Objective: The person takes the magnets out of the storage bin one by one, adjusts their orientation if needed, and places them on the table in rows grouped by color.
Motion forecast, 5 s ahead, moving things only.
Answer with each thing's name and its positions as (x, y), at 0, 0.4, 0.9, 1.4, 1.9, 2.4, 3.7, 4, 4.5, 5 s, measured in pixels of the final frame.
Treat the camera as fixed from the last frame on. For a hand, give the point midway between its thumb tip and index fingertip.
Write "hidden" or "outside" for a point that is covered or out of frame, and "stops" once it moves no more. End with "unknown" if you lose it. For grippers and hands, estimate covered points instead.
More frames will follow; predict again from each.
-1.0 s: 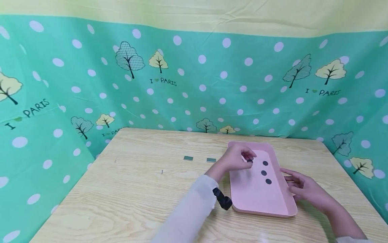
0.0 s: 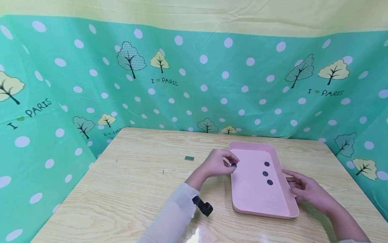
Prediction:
dark round magnet: (234, 165) (222, 168) (215, 173) stops
left hand: (235, 166) (222, 169) (216, 176) (217, 175) (218, 175) (218, 174) (244, 167) (254, 168) (262, 170) (264, 172)

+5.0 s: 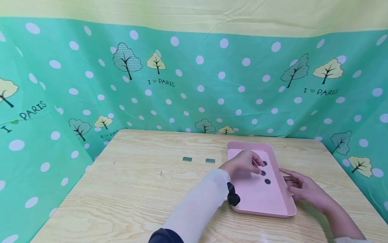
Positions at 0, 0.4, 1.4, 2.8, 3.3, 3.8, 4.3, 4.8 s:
dark round magnet: (263, 173) (263, 173) (264, 173) (259, 171) (248, 168) (232, 167) (219, 167) (210, 169)
left hand: (261, 171) (265, 174) (264, 176) (260, 174) (248, 171) (232, 170) (219, 170) (210, 171)

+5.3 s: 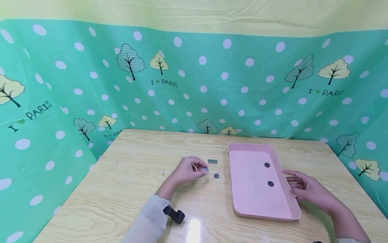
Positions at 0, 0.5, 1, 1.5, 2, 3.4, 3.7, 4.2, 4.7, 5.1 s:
left hand: (205, 172) (201, 174) (201, 177) (202, 177) (202, 177) (230, 169) (236, 169) (244, 170) (252, 171) (259, 173)

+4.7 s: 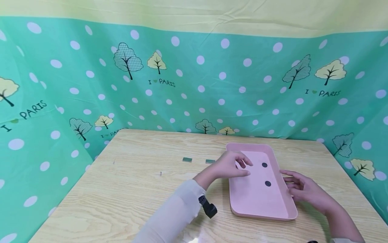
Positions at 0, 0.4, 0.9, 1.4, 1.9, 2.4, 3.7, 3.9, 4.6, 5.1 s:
dark round magnet: (268, 184) (268, 184) (268, 184) (268, 184) (268, 184) (268, 183) (269, 177) (269, 176) (260, 174) (254, 173)
left hand: (250, 171) (256, 173) (263, 173) (268, 178) (269, 182) (268, 186) (268, 181) (268, 179) (259, 177) (254, 176)

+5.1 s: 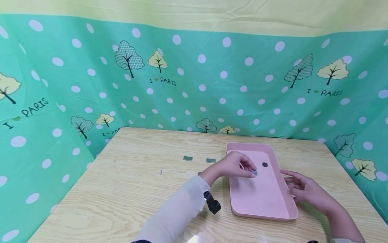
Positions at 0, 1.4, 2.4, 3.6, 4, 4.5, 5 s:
dark round magnet: (255, 173) (224, 167) (204, 172) (186, 172) stops
left hand: (254, 176) (223, 170) (203, 175) (184, 175) (184, 175) (185, 171) (194, 168)

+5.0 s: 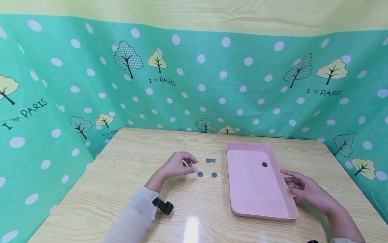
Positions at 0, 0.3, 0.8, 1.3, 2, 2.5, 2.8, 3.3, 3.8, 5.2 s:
left hand: (194, 168) (200, 168) (209, 168) (221, 168) (241, 165) (253, 162) (259, 163) (265, 166) (265, 165) (266, 176)

